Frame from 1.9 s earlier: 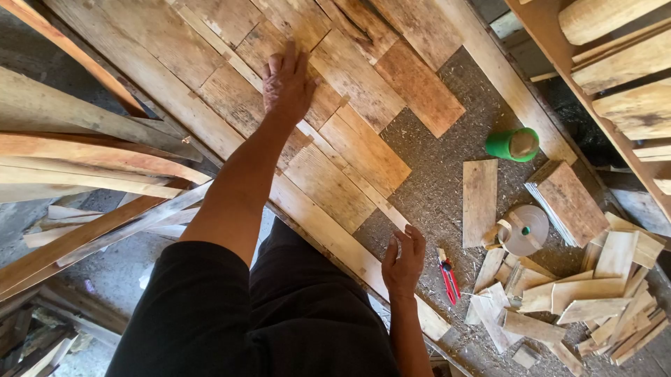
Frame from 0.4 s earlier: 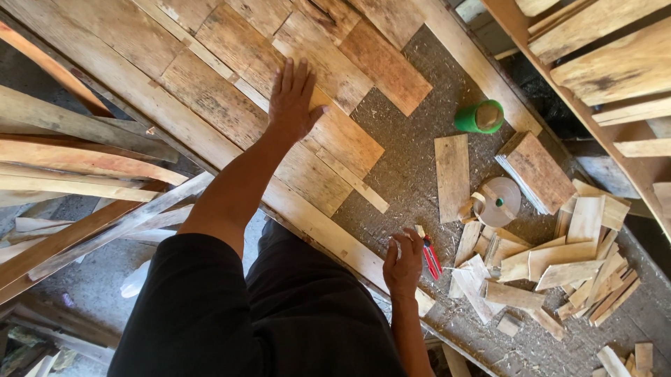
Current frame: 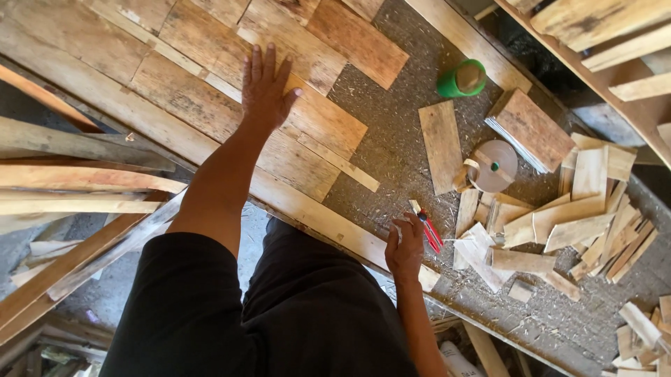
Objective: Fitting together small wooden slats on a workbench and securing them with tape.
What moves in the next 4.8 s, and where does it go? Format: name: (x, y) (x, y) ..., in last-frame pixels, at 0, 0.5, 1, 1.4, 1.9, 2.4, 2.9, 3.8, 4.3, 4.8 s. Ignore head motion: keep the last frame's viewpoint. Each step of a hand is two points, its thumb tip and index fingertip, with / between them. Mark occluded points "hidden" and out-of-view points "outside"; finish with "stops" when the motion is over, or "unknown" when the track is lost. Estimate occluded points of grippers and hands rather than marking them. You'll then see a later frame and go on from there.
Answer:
left hand: (302, 89)/(288, 54) (351, 74)/(341, 35) (350, 65)/(345, 33) (350, 73)/(344, 38) (373, 99)/(363, 51) (426, 217)/(422, 179) (381, 262)/(390, 228) (364, 277)/(377, 239) (374, 266)/(383, 230) (363, 249)/(349, 218)
right hand: (394, 228)/(396, 221) (408, 247)/(410, 242) (405, 240)/(407, 236) (405, 239)/(408, 235) (411, 252)/(415, 247) (427, 264)/(429, 260) (428, 286)/(433, 280) (383, 275)/(412, 271) (386, 290)/(411, 276) (413, 309)/(436, 293)

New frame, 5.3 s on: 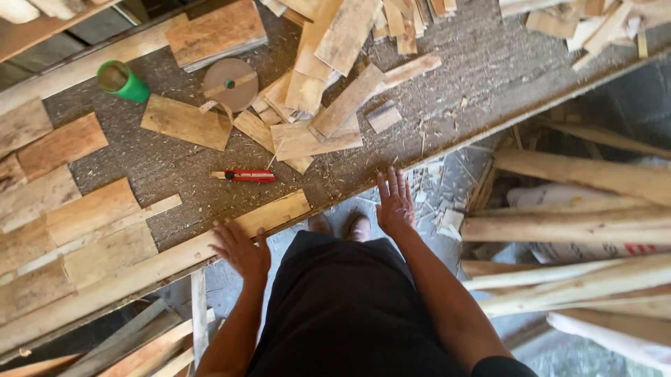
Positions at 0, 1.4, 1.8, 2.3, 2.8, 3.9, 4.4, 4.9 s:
square wood veneer piece: (551, 22) (551, 22) (551, 22) (551, 22) (626, 11) (566, 45) (505, 52) (456, 93)
left hand: (260, 227)/(224, 219) (347, 207)/(344, 197) (361, 204)/(352, 186) (355, 193)/(351, 182) (362, 203)/(355, 192) (366, 205)/(357, 192) (422, 131)/(409, 143) (409, 118)/(412, 119)
right hand: (377, 205)/(382, 171) (396, 189)/(402, 171) (470, 130)/(471, 117) (578, 72)/(597, 67) (603, 51)/(601, 52) (519, 104)/(518, 100) (490, 103)/(485, 99) (463, 126)/(455, 123)

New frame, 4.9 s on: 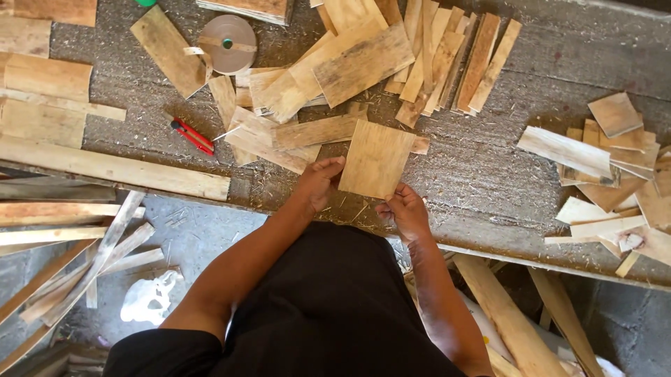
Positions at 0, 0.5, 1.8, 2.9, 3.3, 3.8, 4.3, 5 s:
red utility knife: (192, 135) (192, 135) (192, 135) (192, 135) (192, 135) (192, 135) (190, 145) (206, 121)
square wood veneer piece: (376, 160) (378, 169) (325, 185) (178, 146) (162, 149) (151, 157) (143, 148) (147, 151)
left hand: (342, 158)/(347, 161) (347, 176)/(354, 177) (321, 160)/(340, 157) (180, 156)/(182, 151) (170, 167)/(168, 163) (161, 177)/(152, 172) (147, 168)/(130, 158) (149, 152)/(148, 149)
right hand: (386, 194)/(385, 188) (392, 195)/(390, 187) (359, 182)/(356, 177) (328, 172)/(335, 161) (386, 144)/(411, 138) (216, 164)/(210, 154) (197, 155)/(190, 129) (203, 126)/(213, 125)

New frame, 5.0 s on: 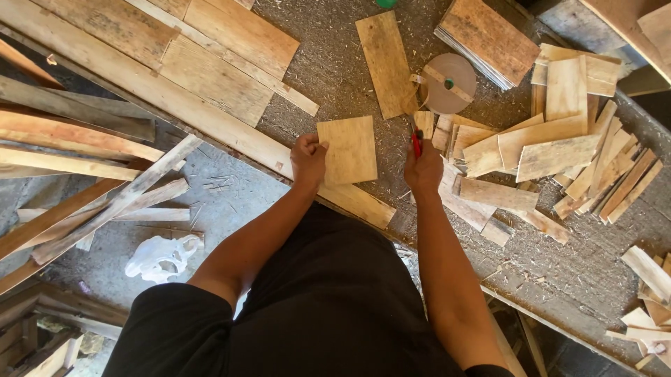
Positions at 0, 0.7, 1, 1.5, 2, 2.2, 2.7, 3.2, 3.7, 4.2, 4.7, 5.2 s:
red utility knife: (416, 143) (392, 104) (391, 97) (389, 99) (426, 93) (441, 111) (461, 161) (491, 203) (459, 186) (403, 179) (432, 169) (422, 156)
square wood veneer piece: (347, 150) (340, 151) (335, 152) (331, 149) (345, 131) (354, 119) (368, 108) (371, 99) (371, 99) (371, 99) (371, 99) (357, 98)
long rectangular wooden slat: (387, 65) (387, 69) (387, 70) (380, 67) (400, 59) (412, 75) (442, 111) (483, 153) (439, 141) (376, 133) (402, 133) (397, 119)
left hand: (326, 143)/(321, 137) (319, 150)/(318, 148) (317, 152)/(315, 151) (321, 151)/(320, 150) (332, 134)/(332, 129) (339, 122)/(338, 117) (348, 91)/(360, 83) (402, 133)/(398, 140) (422, 124)/(423, 126) (372, 132)/(374, 129) (367, 122)/(362, 123) (346, 132)/(342, 117)
right hand: (410, 146)/(418, 149) (384, 123)/(402, 90) (380, 118)/(402, 80) (386, 114)/(396, 96) (421, 102)/(427, 99) (427, 122)/(430, 121) (447, 164)/(448, 166) (475, 201)/(476, 204) (448, 190)/(452, 188) (390, 180)/(409, 166) (413, 175)/(415, 173) (405, 162)/(409, 158)

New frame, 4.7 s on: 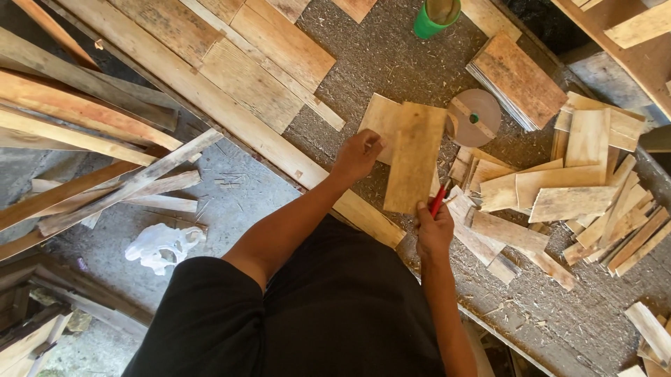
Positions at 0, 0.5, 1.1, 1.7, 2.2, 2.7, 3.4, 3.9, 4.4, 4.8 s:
red utility knife: (439, 199) (431, 184) (413, 160) (410, 157) (409, 157) (409, 145) stops
square wood veneer piece: (382, 126) (384, 126) (401, 128) (410, 130) (411, 132) (413, 123) (413, 122) (410, 121) stops
long rectangular wooden slat: (415, 158) (413, 144) (393, 124) (389, 123) stops
left hand: (384, 143)/(378, 143) (361, 149)/(360, 134) (365, 148)/(364, 128) (366, 143)/(364, 123) (367, 144)/(365, 124) (365, 143)/(364, 122) (358, 144)/(361, 117) (363, 135)/(364, 108) stops
right hand: (421, 202)/(423, 201) (415, 188)/(419, 184) (398, 167)/(401, 162) (395, 164)/(398, 161) (396, 164)/(400, 162) (398, 155)/(405, 156) (392, 157)/(400, 155) stops

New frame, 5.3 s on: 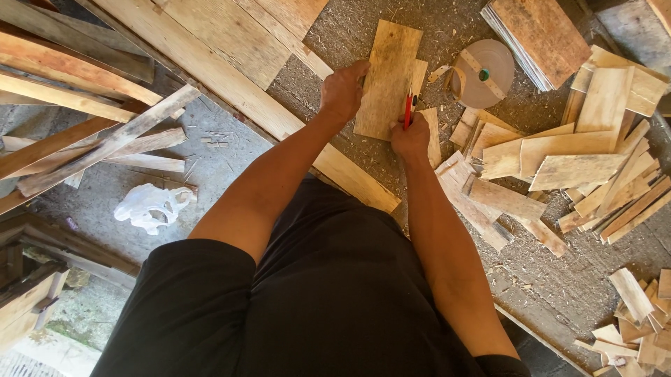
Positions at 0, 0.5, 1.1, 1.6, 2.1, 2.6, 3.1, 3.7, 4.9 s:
red utility knife: (409, 110) (409, 109) (409, 108) (417, 109) (443, 100) (423, 80) (418, 79) (417, 82) (410, 113)
left hand: (359, 85)/(365, 68) (359, 85)/(363, 62) (361, 91)/(378, 81) (376, 104)/(380, 90) (378, 109)/(403, 69) (381, 101)/(397, 73) (379, 99)/(396, 77) (380, 93)/(395, 77) (382, 107)/(402, 69)
right hand: (393, 122)/(402, 120) (392, 121)/(402, 119) (392, 120)/(402, 119) (398, 118)/(408, 119) (427, 108)/(438, 108) (416, 100)/(433, 68) (399, 94)/(428, 69) (412, 96)/(419, 78) (408, 136)/(420, 105)

